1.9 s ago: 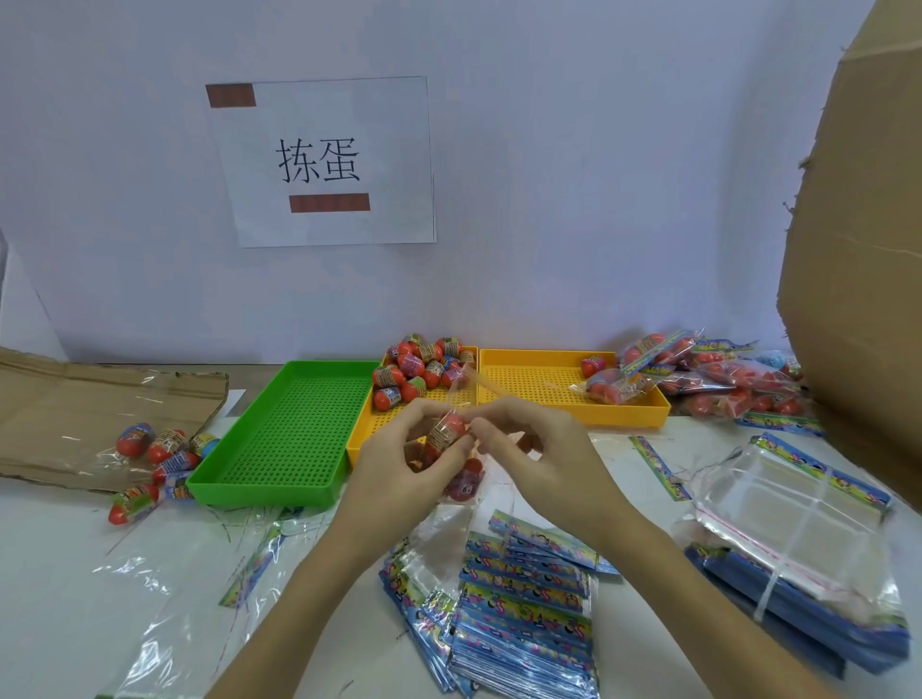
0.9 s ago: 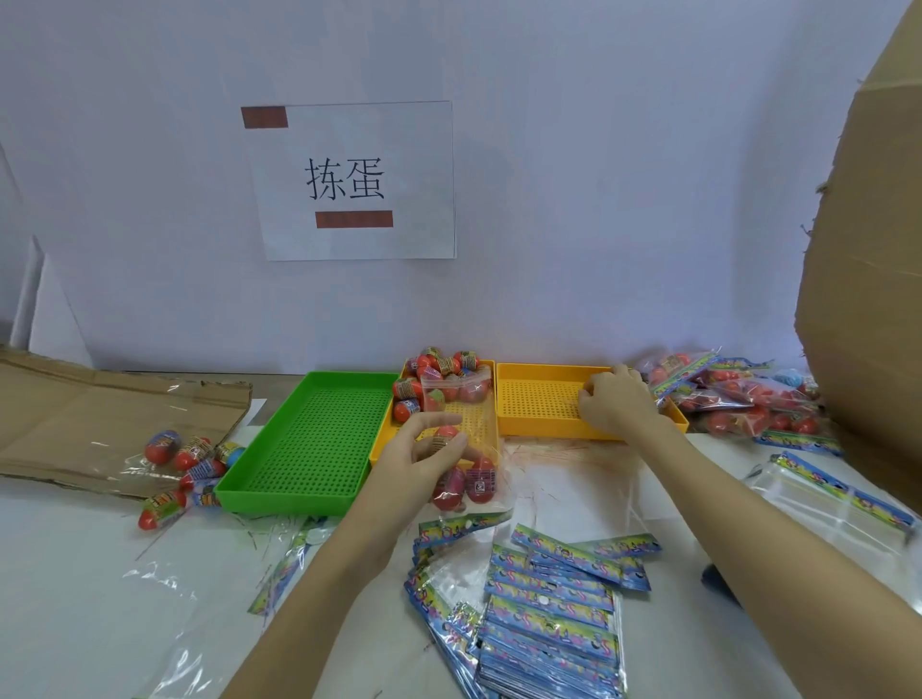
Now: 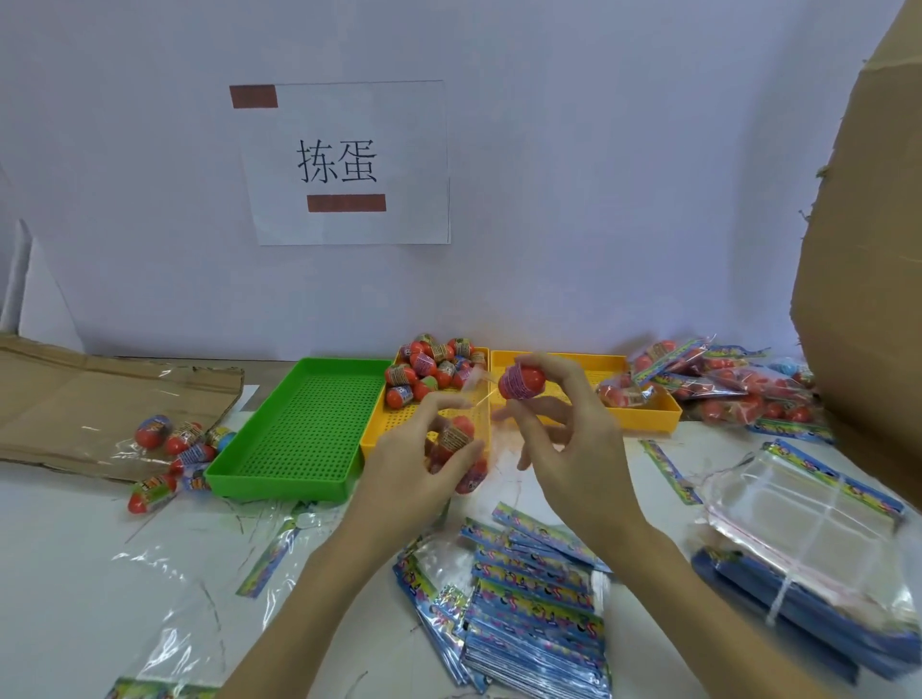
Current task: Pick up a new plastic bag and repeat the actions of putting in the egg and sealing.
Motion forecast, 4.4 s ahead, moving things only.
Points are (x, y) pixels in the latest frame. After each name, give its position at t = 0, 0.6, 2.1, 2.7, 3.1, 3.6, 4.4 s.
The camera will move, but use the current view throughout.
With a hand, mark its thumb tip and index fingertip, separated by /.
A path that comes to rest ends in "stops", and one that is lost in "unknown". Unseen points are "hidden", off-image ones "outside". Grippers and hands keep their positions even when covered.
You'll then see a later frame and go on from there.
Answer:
clear plastic bag of red toy eggs: (458, 450) (464, 451) (483, 480) (512, 488) (514, 496) (506, 499) (480, 474)
red toy egg with purple wrapper: (521, 382) (500, 405) (496, 459) (525, 463) hidden hidden (492, 445)
left hand: (480, 441)/(470, 407) (481, 441)/(481, 411) (485, 418)/(497, 419) (476, 421)/(491, 413) (473, 420)/(494, 421) (482, 440)/(495, 426) (439, 415)/(454, 403)
right hand: (513, 401)/(520, 362) (501, 416)/(505, 379) (505, 439)/(485, 429) (521, 411)/(498, 404) (493, 422)/(493, 404) (506, 422)/(498, 412) (590, 408)/(596, 435)

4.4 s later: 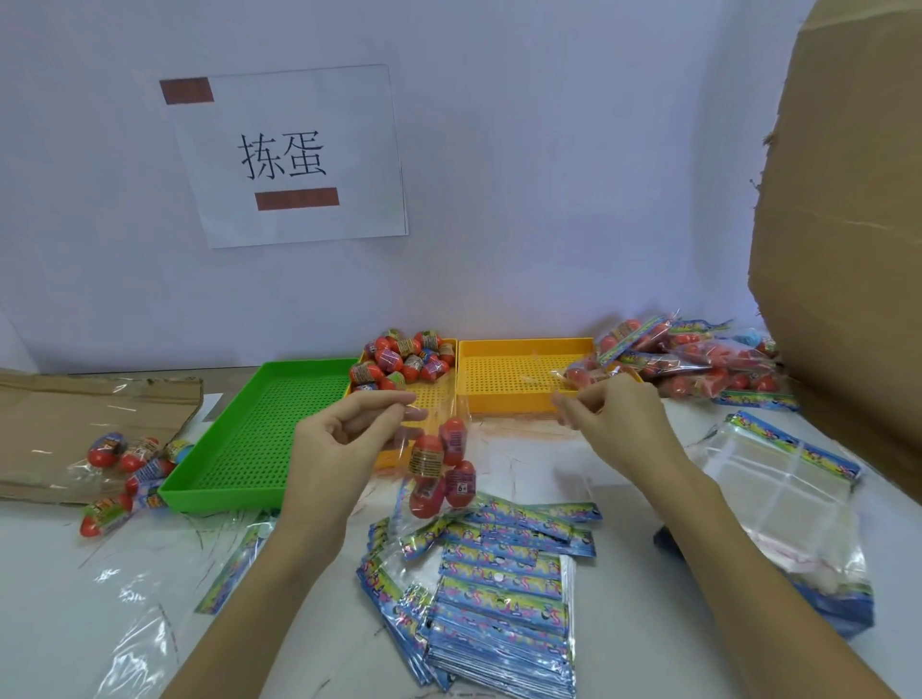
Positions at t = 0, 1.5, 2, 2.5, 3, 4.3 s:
left hand: (396, 412)/(410, 399) (398, 410)/(413, 398) (398, 411)/(410, 399) (394, 412)/(405, 398) (387, 406)/(399, 396) (403, 430)/(406, 414)
right hand: (553, 393)/(561, 420) (500, 399)/(487, 403) (497, 408)/(483, 406) (452, 417)/(455, 412) (461, 413)/(457, 413) (492, 414)/(475, 397)

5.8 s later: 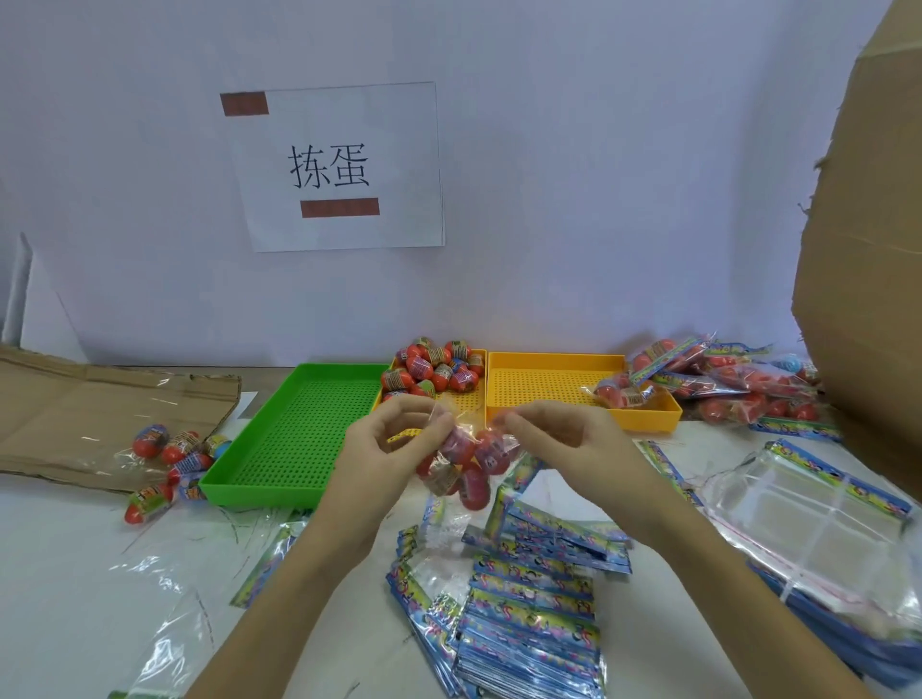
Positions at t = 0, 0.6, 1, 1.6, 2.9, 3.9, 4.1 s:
clear plastic bag of red toy eggs: (468, 461) (467, 455) (467, 449) (476, 471) (489, 478) (486, 501) (491, 489)
red toy egg with purple wrapper: (496, 451) (493, 439) (493, 450) (485, 449) (496, 454) (493, 475) (497, 465)
left hand: (457, 418)/(451, 417) (435, 412)/(445, 411) (461, 447)/(451, 403) (476, 438)/(475, 413) (446, 429)/(462, 434) (452, 448)/(453, 452) (443, 458)/(445, 444)
right hand: (508, 418)/(493, 420) (511, 414)/(507, 426) (507, 438)/(508, 454) (514, 421)/(505, 415) (523, 430)/(519, 433) (503, 442)/(499, 447) (514, 436)/(505, 439)

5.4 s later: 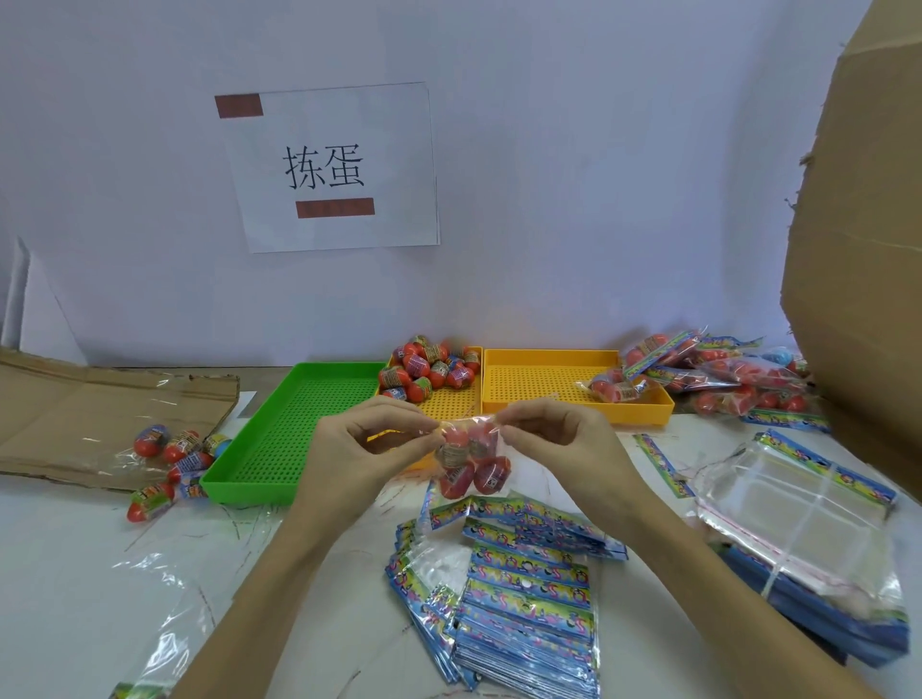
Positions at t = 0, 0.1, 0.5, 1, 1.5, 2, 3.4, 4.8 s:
left hand: (437, 443)/(434, 427) (439, 443)/(435, 426) (478, 453)/(468, 418) (454, 432)/(452, 424) (450, 424)/(445, 429) (451, 427)/(450, 440) (439, 422)/(446, 425) (444, 420)/(440, 424)
right hand: (504, 429)/(498, 418) (506, 429)/(500, 416) (492, 439)/(486, 415) (496, 422)/(490, 426) (502, 414)/(495, 422) (493, 419)/(487, 427) (509, 416)/(500, 415) (485, 433)/(485, 441)

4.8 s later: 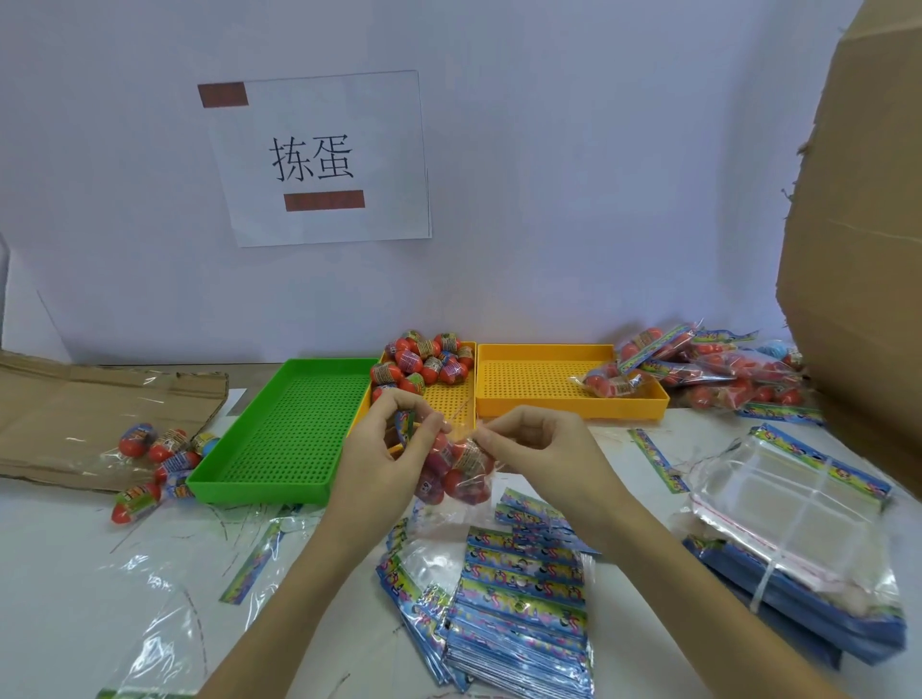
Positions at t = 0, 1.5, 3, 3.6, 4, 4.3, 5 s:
clear plastic bag of red toy eggs: (452, 468) (709, 401) stops
empty clear plastic bag with colorful header: hidden (444, 454) (520, 382) (480, 401) (436, 386) stops
left hand: (435, 417)/(431, 422) (464, 467)/(467, 436) (412, 432)/(396, 442) (448, 424)/(448, 398) (435, 417)/(433, 416) (447, 419)/(443, 424) (440, 419)/(437, 424)
right hand: (477, 430)/(477, 439) (554, 418)/(515, 418) (529, 401)/(547, 406) (500, 406)/(485, 416) (433, 457)/(448, 435) (447, 447)/(448, 442) (456, 439)/(451, 444)

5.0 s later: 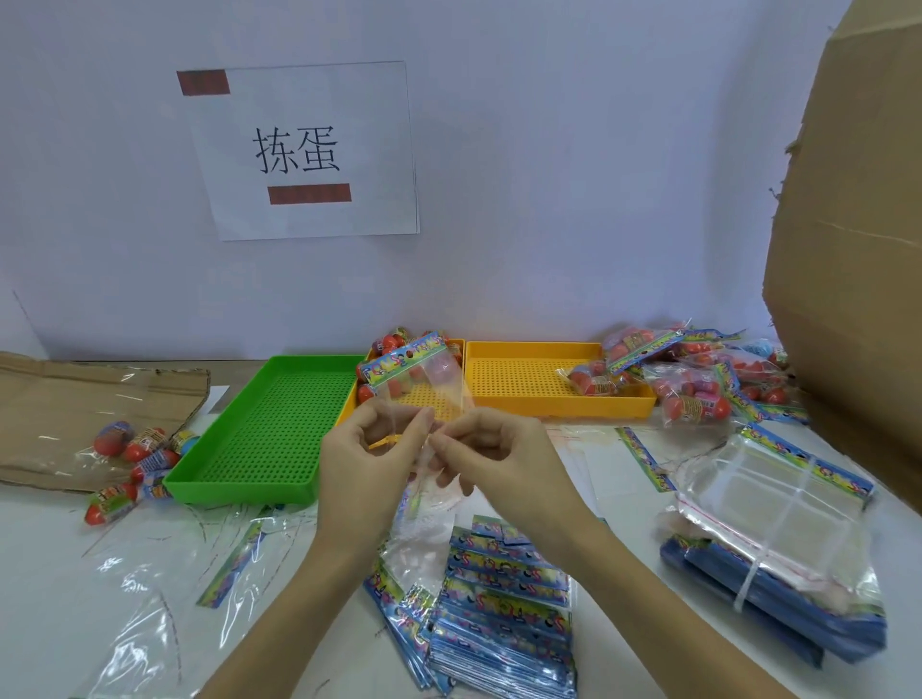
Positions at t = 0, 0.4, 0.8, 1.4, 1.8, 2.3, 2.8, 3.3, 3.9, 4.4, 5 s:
empty clear plastic bag with colorful header: (419, 386) (368, 386) (416, 403) (443, 422) (529, 400) (523, 421) (462, 438) (433, 470) (429, 498) (434, 481) (434, 475)
left hand: (425, 417)/(422, 423) (359, 386)/(361, 393) (420, 423)/(422, 422) (435, 435)/(431, 437) (415, 428)/(421, 413) (438, 436)/(435, 445) (457, 424)/(452, 446) (464, 447)/(417, 467) (481, 469)/(432, 472) (479, 467)/(433, 449) (460, 473)/(457, 443)
right hand: (441, 438)/(436, 443) (529, 429)/(543, 451) (499, 384)/(477, 400) (476, 416)/(478, 431) (571, 377)/(561, 382) (549, 383)/(540, 387) (514, 397)/(494, 446) (462, 413)/(456, 391) (451, 464)/(451, 469) (448, 447)/(430, 461) (456, 431)/(436, 448)

